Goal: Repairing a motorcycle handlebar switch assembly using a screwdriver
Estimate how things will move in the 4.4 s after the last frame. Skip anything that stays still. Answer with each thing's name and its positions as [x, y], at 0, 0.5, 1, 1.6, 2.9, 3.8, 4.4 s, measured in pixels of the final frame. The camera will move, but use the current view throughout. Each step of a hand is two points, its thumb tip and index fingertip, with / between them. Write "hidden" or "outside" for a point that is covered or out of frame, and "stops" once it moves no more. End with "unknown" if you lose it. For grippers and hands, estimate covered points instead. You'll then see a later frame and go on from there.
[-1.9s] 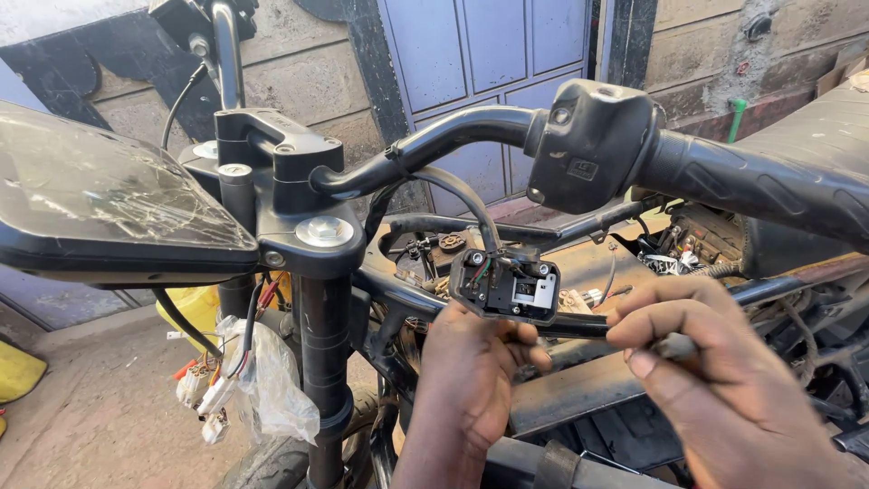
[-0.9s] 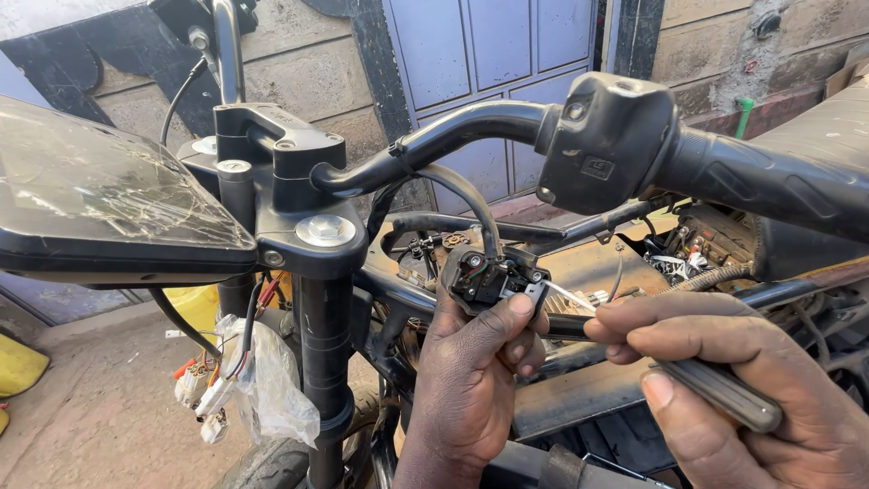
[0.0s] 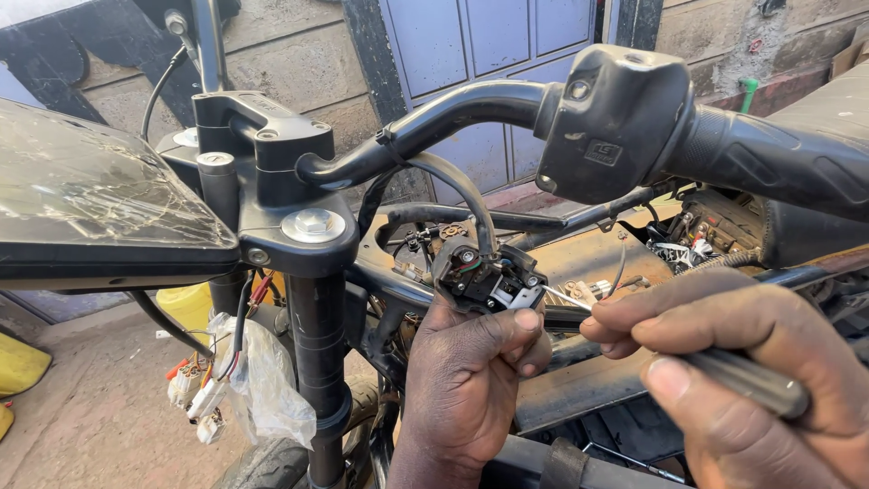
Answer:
black-handled screwdriver: [693, 355] [683, 405] [633, 419] [669, 422] [631, 382] [707, 424] [680, 425]
left hand: [533, 318]/[502, 295] [540, 323]/[505, 307] [513, 311]/[499, 334] [505, 322]/[524, 306] [525, 297]/[523, 303] [532, 309]/[525, 326] [439, 289]/[539, 291]
right hand: [665, 374]/[646, 340] [651, 412]/[639, 387] [615, 456]/[617, 429] [664, 463]/[668, 423] [640, 447]/[613, 420] [680, 431]/[701, 409] [670, 424]/[667, 412]

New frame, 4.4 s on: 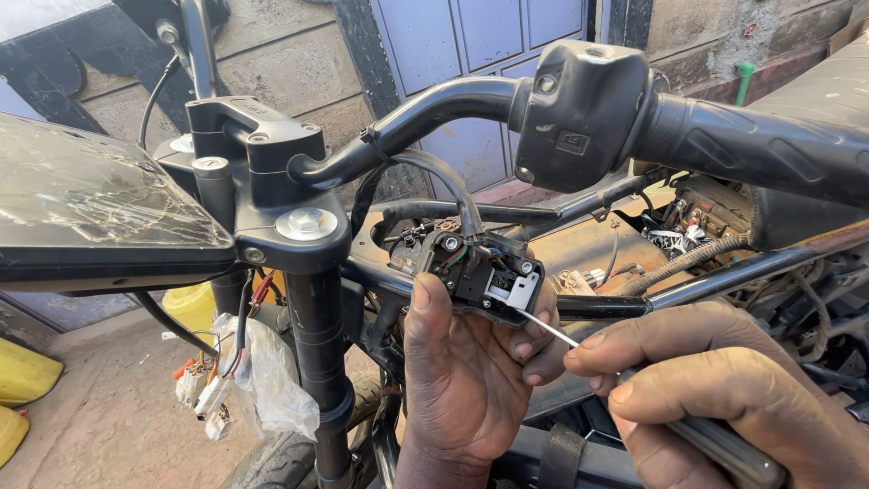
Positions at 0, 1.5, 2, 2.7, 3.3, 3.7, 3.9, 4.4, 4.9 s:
black handlebar switch assembly: [481, 276] [517, 267] [519, 273] [508, 271] [501, 264] [496, 267] [495, 267] [478, 269] [467, 278]
black-handled screwdriver: [652, 397] [860, 414] [685, 374] [808, 389] [712, 276] [657, 268] [649, 272] [614, 248] [597, 237]
left hand: [426, 278]/[522, 276] [555, 280]/[576, 306] [565, 280]/[610, 257] [555, 282]/[579, 286] [554, 276]/[549, 277] [545, 281]/[515, 250] [544, 283]/[509, 252] [531, 291]/[486, 256] [520, 295]/[474, 258]
right hand: [643, 396]/[640, 384] [732, 384]/[722, 372] [653, 365]/[614, 292] [691, 375]/[675, 371] [612, 286]/[602, 268] [577, 268]/[563, 254] [572, 267]/[560, 252] [538, 262]/[534, 264] [529, 274]/[527, 260]

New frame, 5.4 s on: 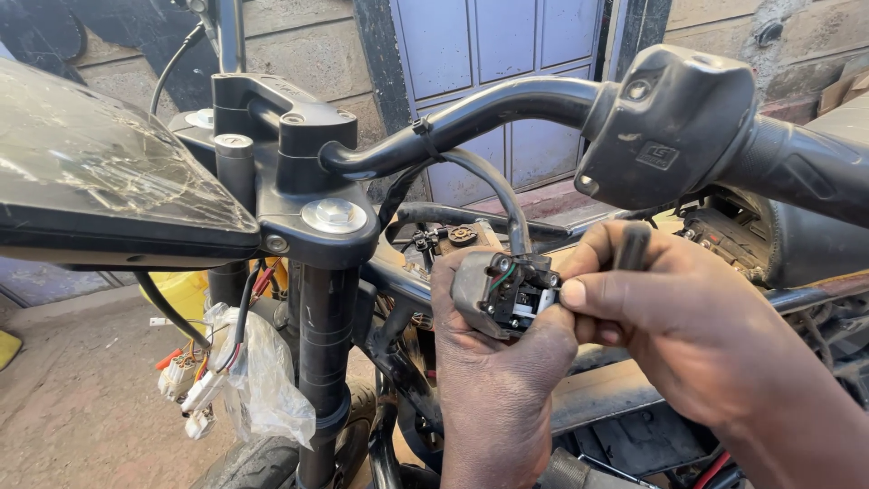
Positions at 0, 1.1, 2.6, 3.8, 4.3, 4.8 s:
black-handled screwdriver: [630, 255] [611, 321] [636, 272] [711, 353] [714, 339] [711, 331]
left hand: [571, 312]/[514, 276] [543, 328]/[500, 267] [578, 315]/[507, 272] [569, 313]/[510, 267] stops
right hand: [569, 291]/[577, 285] [563, 295]/[570, 298] [620, 298]/[594, 286] [721, 378]/[708, 332] [732, 350]/[695, 294] [737, 357]/[712, 266]

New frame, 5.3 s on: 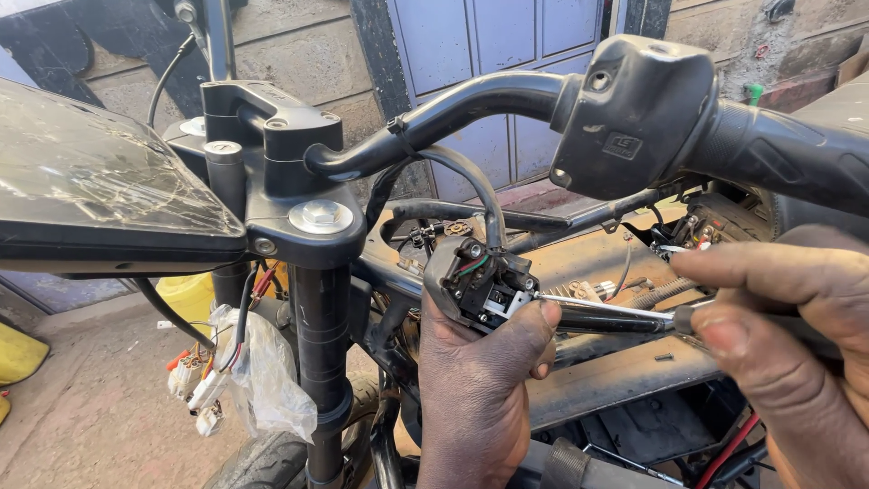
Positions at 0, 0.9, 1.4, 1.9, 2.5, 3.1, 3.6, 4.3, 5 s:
black-handled screwdriver: [693, 319] [665, 321] [632, 324] [615, 314] [607, 315] [638, 317] [635, 324] [642, 322] [638, 314]
left hand: [554, 312]/[495, 255] [534, 305]/[480, 268] [532, 308]/[479, 249] [526, 309]/[479, 252] [521, 305]/[478, 265] [524, 304]/[473, 260] [526, 312]/[476, 256] [525, 304]/[470, 253] [529, 307]/[476, 261]
right hand: [714, 321]/[690, 257] [655, 337]/[641, 285] [642, 344]/[594, 295] [623, 332]/[574, 295] [613, 340]/[568, 295] [605, 303]/[582, 331] [604, 314]/[584, 334] [610, 346]/[591, 323] [609, 326]/[598, 312]

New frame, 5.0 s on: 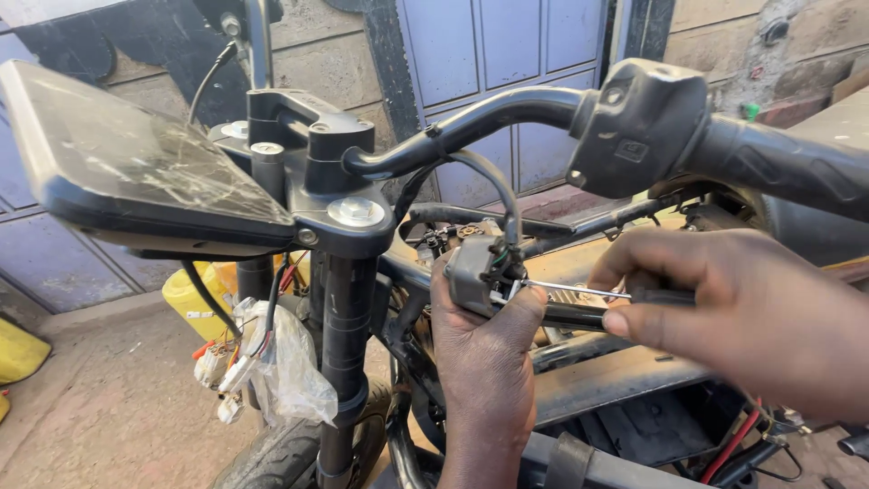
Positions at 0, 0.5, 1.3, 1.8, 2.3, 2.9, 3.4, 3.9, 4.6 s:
black handlebar switch assembly: [486, 276] [489, 273] [490, 274] [495, 274] [542, 275] [555, 226] [532, 233] [534, 237] [533, 241]
black-handled screwdriver: [642, 297] [645, 306] [613, 303] [674, 320] [725, 390] [718, 335] [649, 310] [635, 311] [631, 313]
left hand: [543, 290]/[494, 249] [543, 290]/[495, 248] [543, 298]/[503, 250] [564, 288]/[526, 272] [445, 264]/[527, 221] [490, 197]/[551, 186] [490, 200]/[536, 202] stops
right hand: [616, 309]/[606, 298] [610, 292]/[596, 312] [607, 309]/[560, 284] [658, 337]/[615, 292] [726, 409]/[698, 346] [733, 364]/[723, 311] [664, 323]/[658, 285] [647, 329]/[646, 288] [643, 334]/[636, 285]

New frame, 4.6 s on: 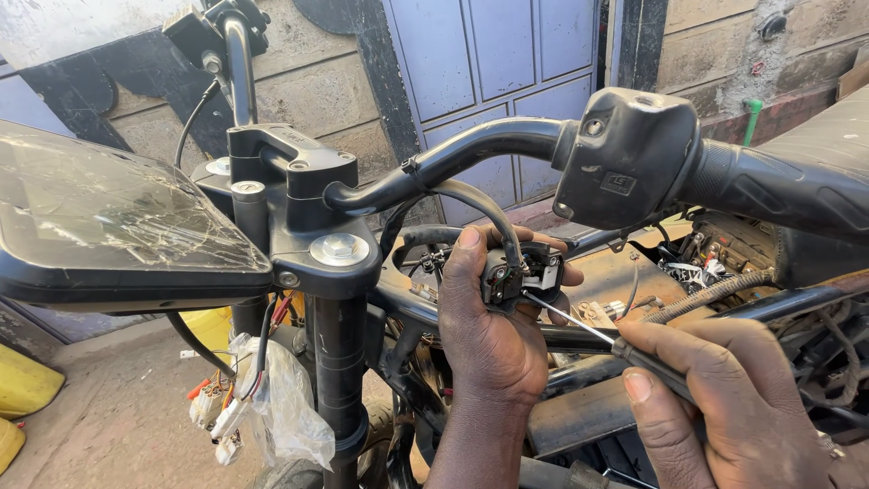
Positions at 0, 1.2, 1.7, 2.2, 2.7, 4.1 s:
black handlebar switch assembly: [521, 274] [521, 273] [521, 274] [516, 271] [511, 280] [496, 290]
black-handled screwdriver: [627, 352] [625, 348] [620, 347] [610, 350] [534, 315] [516, 319]
left hand: [474, 239]/[523, 239] [476, 242]/[521, 241] [474, 241]/[520, 241] [475, 242]/[513, 240] [470, 241]/[513, 243] [464, 253]/[502, 259]
right hand: [641, 375]/[632, 320] [637, 369]/[641, 317] [630, 353]/[622, 329] [604, 356]/[617, 335] [585, 375]/[551, 318] [549, 363]/[527, 322]

